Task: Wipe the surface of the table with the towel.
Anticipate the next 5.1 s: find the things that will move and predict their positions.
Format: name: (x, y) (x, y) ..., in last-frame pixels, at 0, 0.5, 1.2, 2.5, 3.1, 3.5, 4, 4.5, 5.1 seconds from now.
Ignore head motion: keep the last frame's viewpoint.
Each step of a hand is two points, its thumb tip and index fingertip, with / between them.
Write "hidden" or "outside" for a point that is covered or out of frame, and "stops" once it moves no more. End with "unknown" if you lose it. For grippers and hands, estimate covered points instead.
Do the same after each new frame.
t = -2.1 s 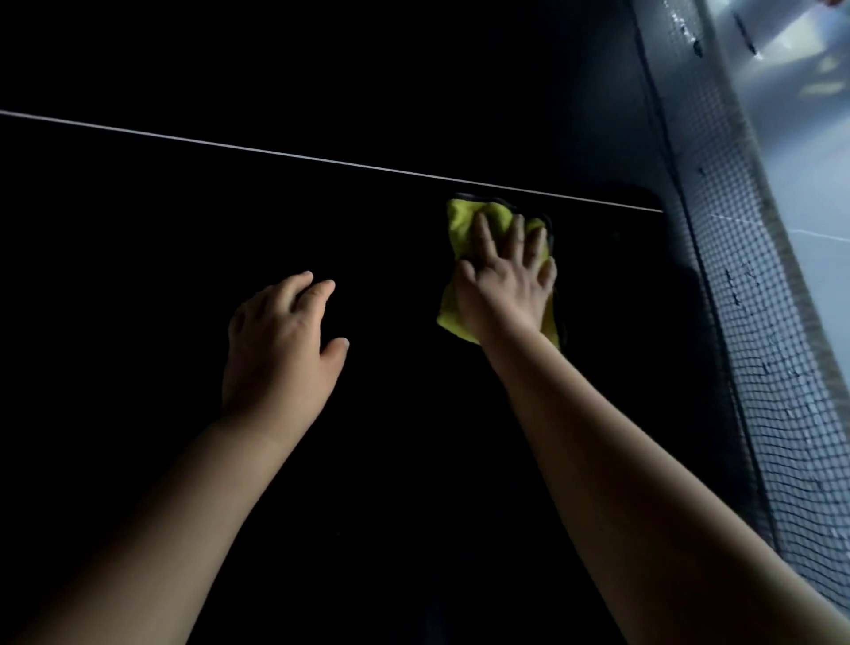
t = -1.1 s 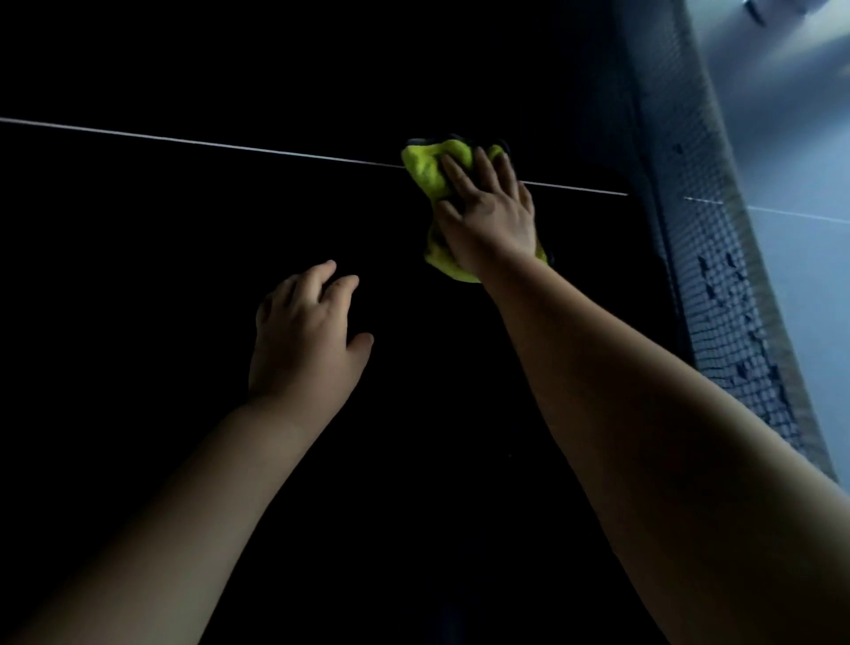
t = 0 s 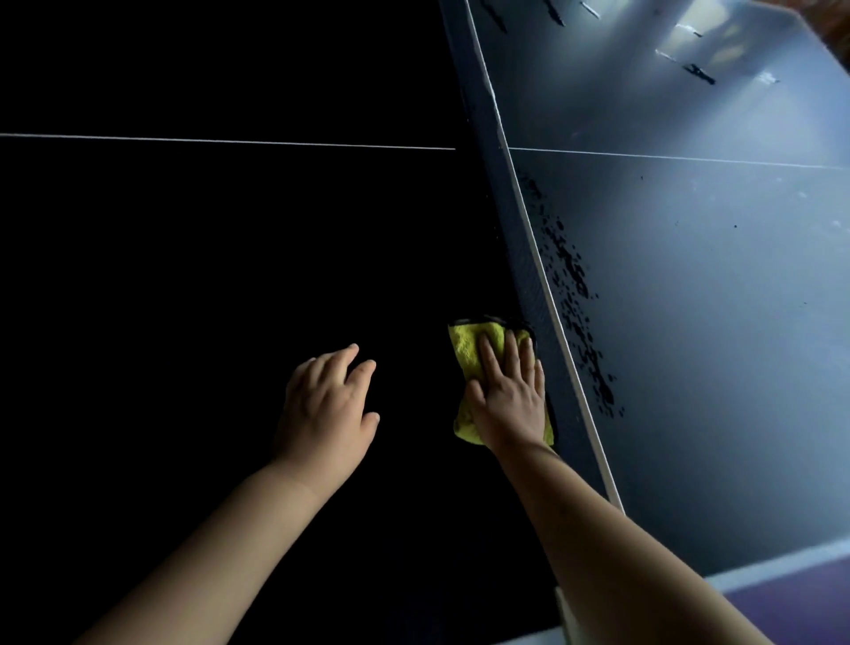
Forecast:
yellow towel with dark trim: (499, 382) (459, 610) outside outside outside outside outside outside outside
left hand: (364, 432)/(361, 373) outside outside outside outside outside outside outside outside
right hand: (473, 381)/(486, 333) (424, 605)/(460, 544) outside outside outside outside outside outside outside

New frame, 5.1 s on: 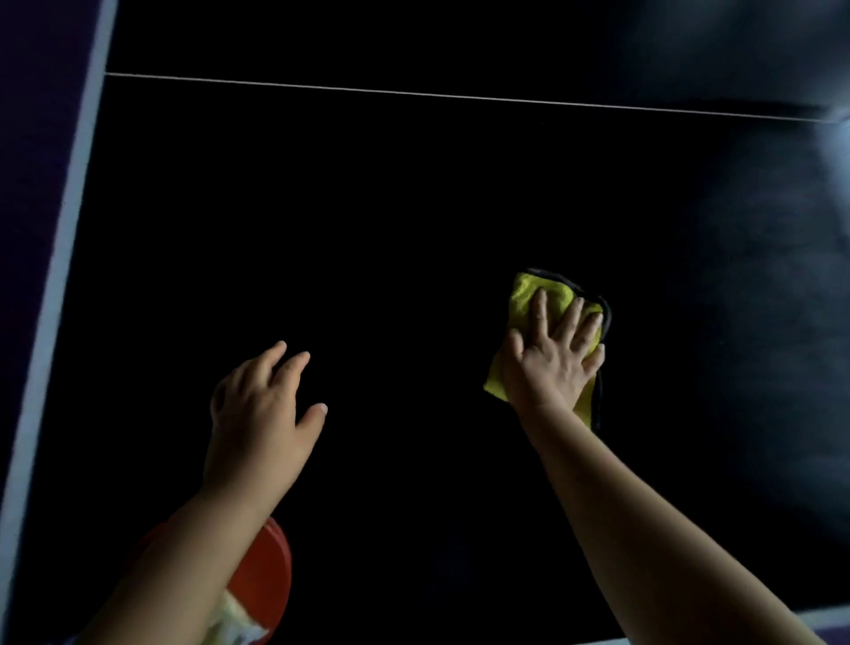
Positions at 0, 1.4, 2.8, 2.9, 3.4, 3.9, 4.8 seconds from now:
yellow towel with dark trim: (550, 346) (462, 291) (173, 223) (238, 210) (536, 189) (523, 184) (624, 232)
left hand: (317, 407)/(299, 362) (314, 394)/(303, 343) (107, 327)/(92, 283) (157, 314)/(145, 269) (386, 281)/(380, 238) (449, 272)/(444, 232) (524, 313)/(527, 267)
right hand: (513, 331)/(547, 290) (429, 299)/(439, 250) (131, 231)/(121, 184) (196, 210)/(194, 166) (507, 180)/(523, 146) (491, 178)/(504, 135) (589, 216)/(629, 191)

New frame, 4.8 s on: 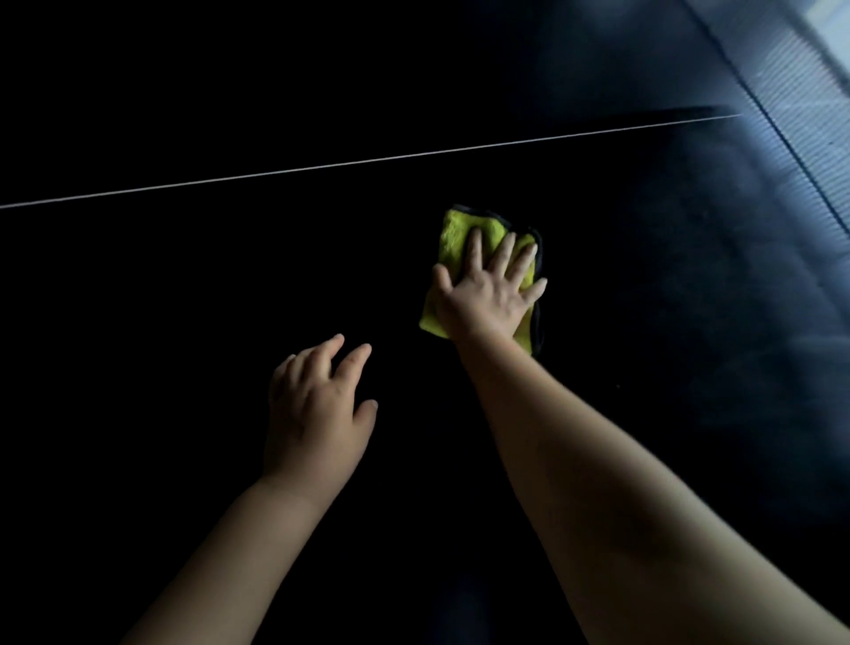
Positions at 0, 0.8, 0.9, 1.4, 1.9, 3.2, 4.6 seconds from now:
yellow towel with dark trim: (483, 278) outside outside outside outside outside outside
left hand: (367, 408)/(359, 351) outside outside outside outside outside outside
right hand: (438, 269)/(479, 233) outside outside outside outside outside outside

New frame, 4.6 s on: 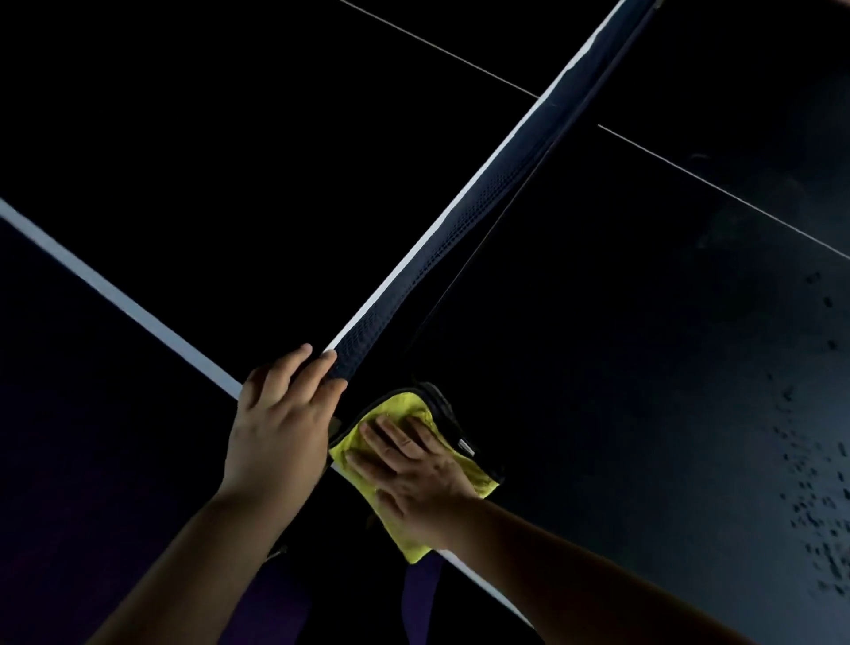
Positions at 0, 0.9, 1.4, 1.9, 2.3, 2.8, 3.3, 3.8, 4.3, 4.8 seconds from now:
yellow towel with dark trim: (412, 468) (559, 205) (608, 149) (610, 220) (560, 348) (494, 517) (621, 384) (688, 227) (752, 214) (735, 348)
left hand: (314, 432)/(330, 391) (523, 298)/(516, 237) (519, 302)/(517, 244) (516, 311)/(514, 254) (476, 364)/(468, 319) (426, 481)/(418, 435) (581, 409)/(559, 344) (634, 368)/(614, 297) (635, 369)/(614, 298) (643, 377)/(617, 306)
right hand: (372, 490)/(349, 447) (529, 203)/(522, 173) (581, 147)/(587, 120) (582, 217)/(588, 185) (511, 352)/(530, 301) (456, 532)/(441, 471) (596, 397)/(578, 349) (661, 232)/(661, 195) (730, 212)/(736, 182) (699, 350)/(707, 304)

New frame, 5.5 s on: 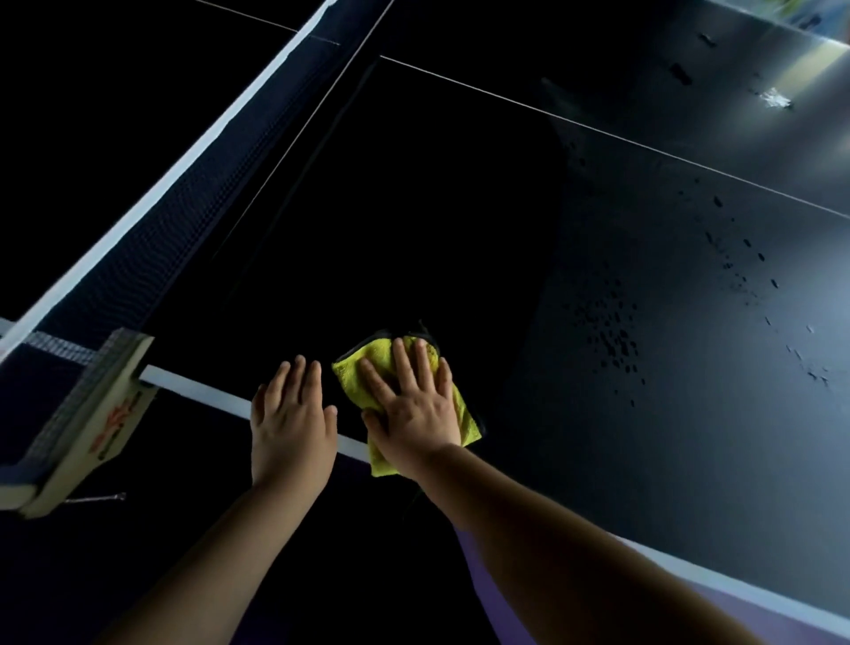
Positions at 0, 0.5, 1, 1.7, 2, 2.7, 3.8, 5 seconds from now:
yellow towel with dark trim: (405, 402) (501, 426) (558, 256) (563, 128) (609, 142) (618, 318) (654, 428) (684, 167)
left hand: (330, 408)/(310, 364) (427, 396)/(408, 343) (536, 292)/(503, 235) (538, 257)/(515, 200) (542, 258)/(518, 203) (541, 313)/(521, 266) (612, 418)/(587, 354) (655, 290)/(634, 233)
right hand: (366, 409)/(365, 356) (471, 440)/(454, 386) (534, 266)/(525, 227) (545, 131)/(540, 104) (592, 143)/(590, 118) (590, 324)/(589, 280) (627, 439)/(616, 385) (669, 169)/(667, 142)

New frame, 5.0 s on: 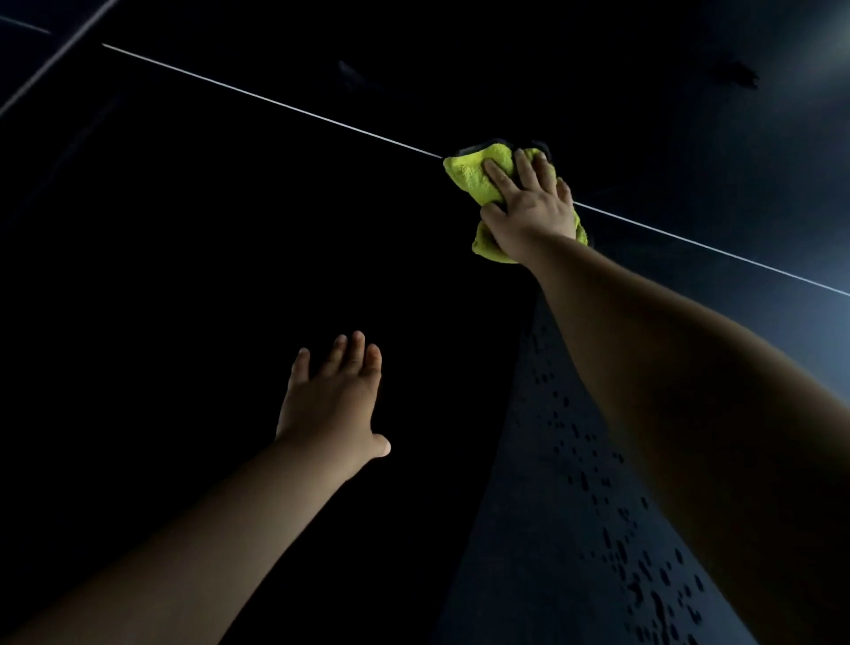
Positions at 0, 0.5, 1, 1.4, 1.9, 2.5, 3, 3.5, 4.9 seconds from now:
yellow towel with dark trim: (515, 201) (510, 412) outside outside (547, 609) (614, 251) (657, 266) (669, 556) outside
left hand: (393, 431)/(376, 332) (389, 448)/(370, 356) outside outside outside/(391, 572) (552, 461)/(530, 353) (549, 469)/(529, 360) (551, 580)/(535, 507) outside/(654, 623)
right hand: (486, 206)/(491, 160) (466, 413)/(489, 347) outside outside (484, 583)/(554, 521) (570, 243)/(597, 199) (626, 263)/(647, 215) (623, 546)/(658, 475) (687, 623)/(736, 553)

